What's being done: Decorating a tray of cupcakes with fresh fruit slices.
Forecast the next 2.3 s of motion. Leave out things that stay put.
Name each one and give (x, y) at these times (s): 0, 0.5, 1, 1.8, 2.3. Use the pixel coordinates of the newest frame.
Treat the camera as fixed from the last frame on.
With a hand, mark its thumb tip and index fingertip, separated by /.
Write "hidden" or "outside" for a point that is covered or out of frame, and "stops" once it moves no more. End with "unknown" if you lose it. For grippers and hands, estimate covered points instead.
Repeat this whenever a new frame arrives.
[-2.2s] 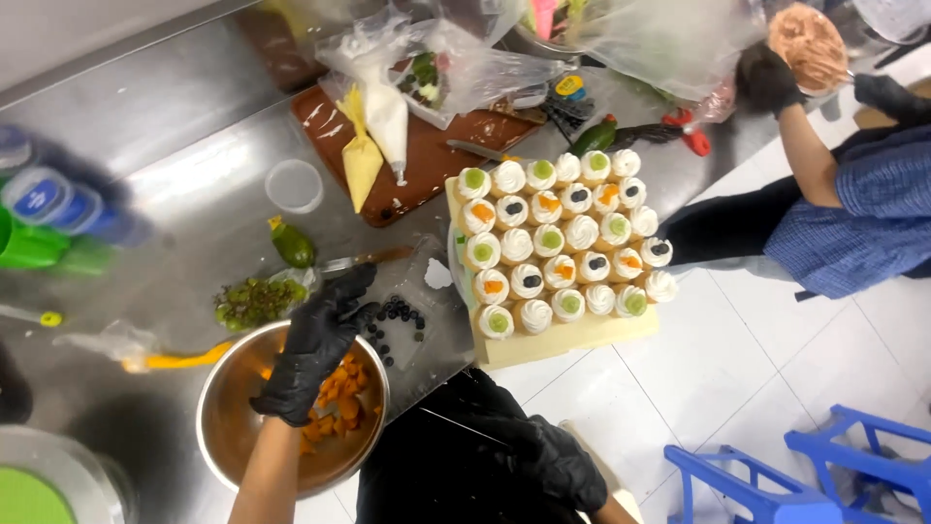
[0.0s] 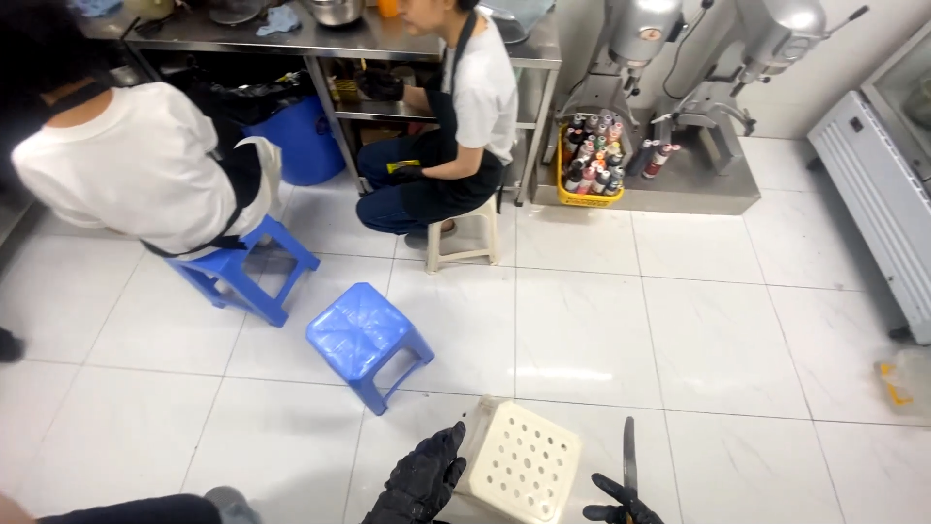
wooden-handled knife: hidden hidden (661, 355) (604, 260) hidden
left hand: (455, 458)/(456, 426) (599, 454)/(601, 411) (531, 356)/(521, 323) (489, 312)/(477, 295) (558, 335)/(530, 326)

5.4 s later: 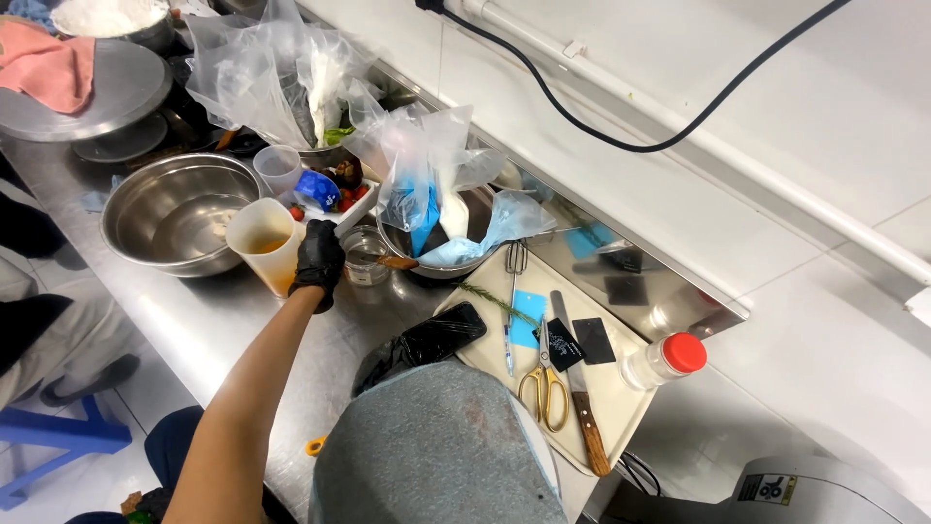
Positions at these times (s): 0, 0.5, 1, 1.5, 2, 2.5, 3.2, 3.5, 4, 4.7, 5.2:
wooden-handled knife: hidden hidden (576, 523) (437, 444) (561, 350) (511, 446) (479, 420) (462, 473) outside outside outside
shallow white fruit box: (337, 204) (305, 198) (331, 308) (453, 445) (465, 486) (478, 492) (468, 497) (461, 509) outside outside outside
small blue blueberry cup: (317, 189) (304, 174) (327, 293) (468, 516) (585, 383) (620, 518) (620, 518) (620, 518) (620, 518) (620, 518) hidden
pair of mangosteens: (343, 172) (334, 160) (353, 282) (519, 495) (519, 495) (517, 500) (514, 505) (504, 494) (499, 375) hidden hidden
strawberry: hidden hidden hidden hidden hidden hidden hidden hidden (491, 504) outside outside
strawberry: hidden hidden (304, 390) (408, 516) outside outside outside outside outside outside outside
strawberry: hidden hidden hidden hidden hidden hidden hidden hidden (490, 451) outside outside
left hand: (333, 240)/(335, 232) (324, 236)/(326, 222) (340, 365)/(345, 342) outside/(442, 503) outside outside outside outside outside outside outside

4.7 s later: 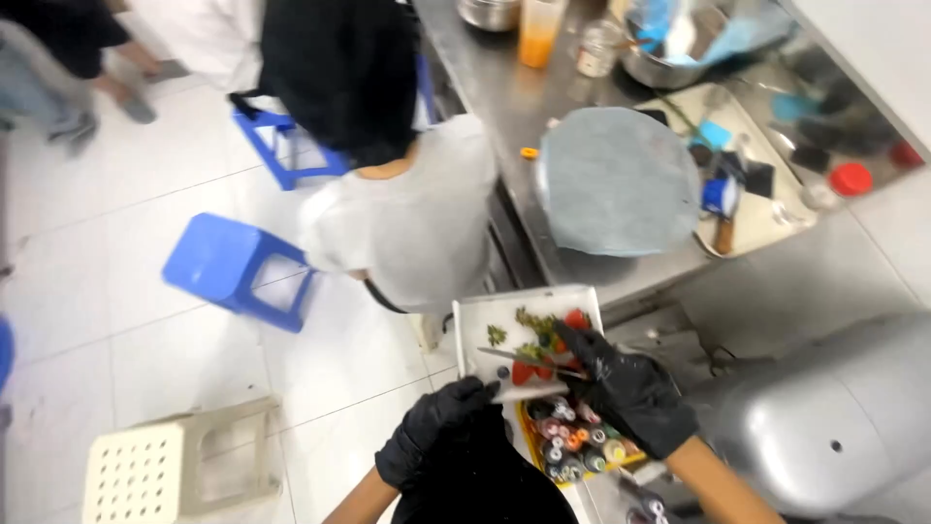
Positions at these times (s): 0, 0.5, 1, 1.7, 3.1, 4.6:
wooden-handled knife: (531, 361) (342, 464) outside outside outside outside
shallow white fruit box: (527, 344) outside outside outside outside outside
strawberry: (493, 420) (378, 480) (245, 514) outside outside outside
strawberry: (521, 371) outside outside hidden outside outside
strawberry: (544, 368) outside outside hidden outside outside
strawberry: (576, 320) (343, 456) outside outside outside outside
left hand: (482, 418)/(490, 385) outside outside outside outside outside
right hand: (587, 356)/(563, 332) outside/(314, 482) outside outside outside outside

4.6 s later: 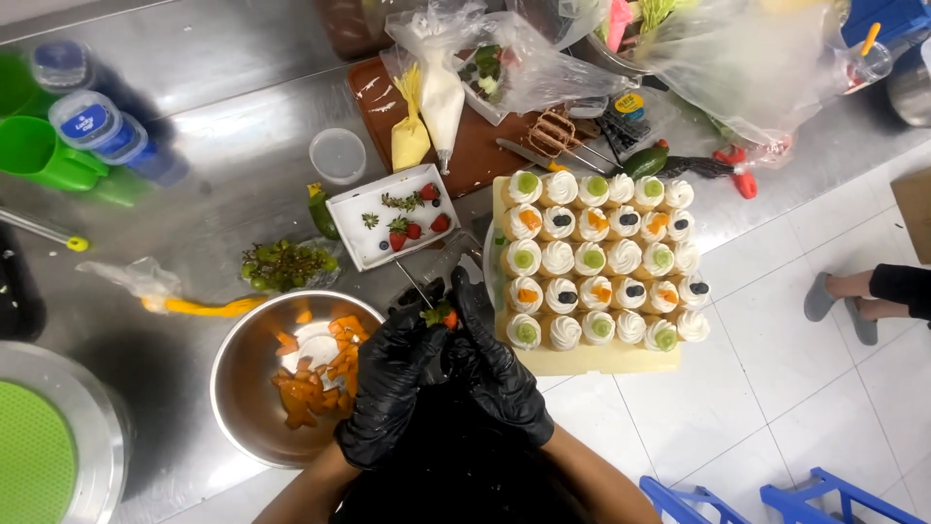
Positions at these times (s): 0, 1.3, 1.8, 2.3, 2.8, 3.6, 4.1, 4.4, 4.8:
wooden-handled knife: (417, 287) (590, 138) (566, 130) (602, 144) (633, 157) (785, 329) (492, 303) stops
strawberry: (442, 316) (449, 321) (440, 311) (543, 287) (615, 193) (618, 182) stops
strawberry: (397, 239) (397, 239) (397, 239) (397, 239) (397, 239) (444, 264) (485, 285) (497, 309) (507, 334)
left hand: (439, 334)/(434, 298) (452, 327)/(459, 292) (443, 318)/(435, 279) (513, 328)/(497, 265) (405, 274)/(392, 224) (399, 226)/(391, 199) (483, 305)/(486, 267) (500, 332)/(503, 283) (501, 357)/(505, 307)
right hand: (462, 369)/(467, 301) (578, 188)/(576, 175) (557, 184)/(580, 149) (563, 284)/(544, 262) (625, 190)/(624, 175) (736, 374)/(715, 327) (522, 380)/(536, 342) (521, 374)/(528, 327) (520, 380)/(523, 327)

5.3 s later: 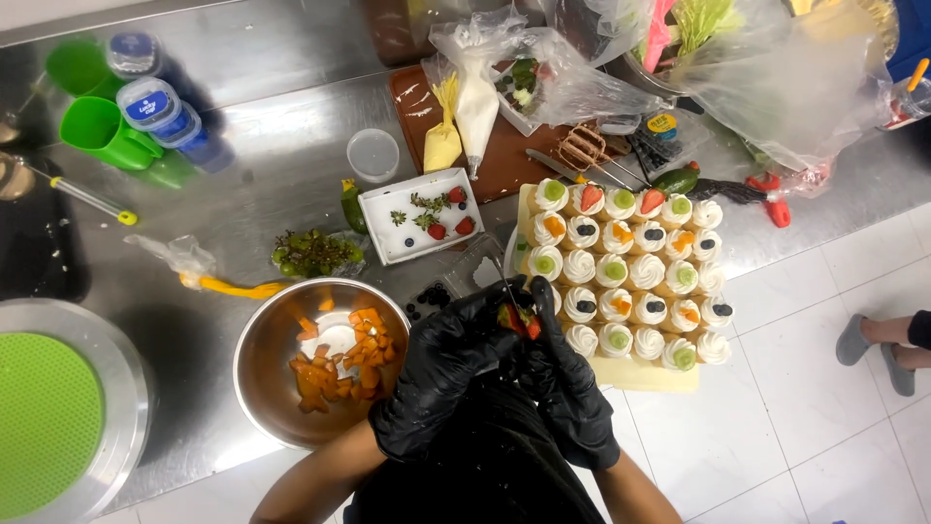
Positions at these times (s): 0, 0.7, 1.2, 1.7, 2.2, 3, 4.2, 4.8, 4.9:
wooden-handled knife: (516, 310) (529, 318) (747, 167) (766, 193) (702, 202) (592, 218) hidden hidden hidden
strawberry: (519, 320) (498, 340) (469, 310) (482, 301) (573, 291) (568, 259) stops
strawberry: (436, 230) (436, 230) (436, 230) (436, 230) (436, 230) hidden (494, 293) (496, 312) (495, 304)
strawberry half: hidden (533, 350) (705, 207) (711, 205) (702, 204) stops
left hand: (511, 344)/(512, 295) (523, 358)/(521, 312) (465, 316)/(468, 288) (479, 308)/(471, 271) (540, 321)/(527, 256) (435, 223)/(448, 213) (493, 318)/(499, 271) (495, 330)/(498, 278) (489, 328)/(494, 280)
right hand: (526, 364)/(548, 298) (544, 365)/(558, 326) (717, 207)/(719, 203) (716, 206)/(746, 183) (583, 297)/(575, 275) (585, 270)/(608, 245) (502, 344)/(527, 280) (485, 379)/(528, 291) (486, 370)/(521, 292)

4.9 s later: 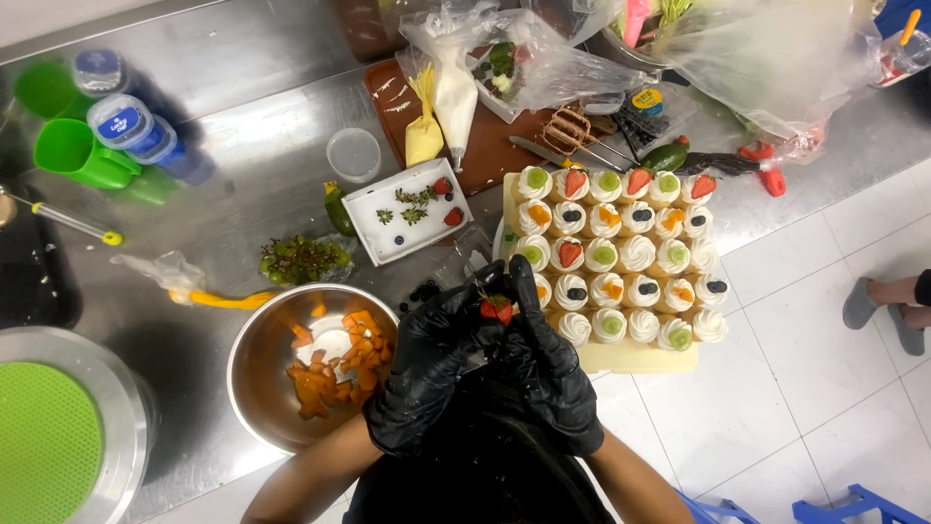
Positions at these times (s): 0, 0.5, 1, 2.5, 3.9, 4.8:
wooden-handled knife: hidden (525, 299) hidden (748, 247) (533, 283) (518, 305)
strawberry: (498, 309) (483, 314) (502, 338) (710, 249) (720, 246) (720, 246)
strawberry: (441, 186) (441, 186) (441, 186) (441, 186) (504, 264) (510, 291)
strawberry half: hidden (509, 319) (611, 297) (650, 246) stops
left hand: (494, 331)/(496, 282) (499, 330)/(500, 293) (516, 349)/(528, 323) (502, 313)/(492, 252) (503, 283)/(498, 245) (510, 315)/(508, 275)
right hand: (493, 372)/(524, 294) (556, 329)/(524, 327) (630, 306)/(631, 299) (718, 251)/(720, 243) (545, 331)/(545, 276) (537, 351)/(546, 289)

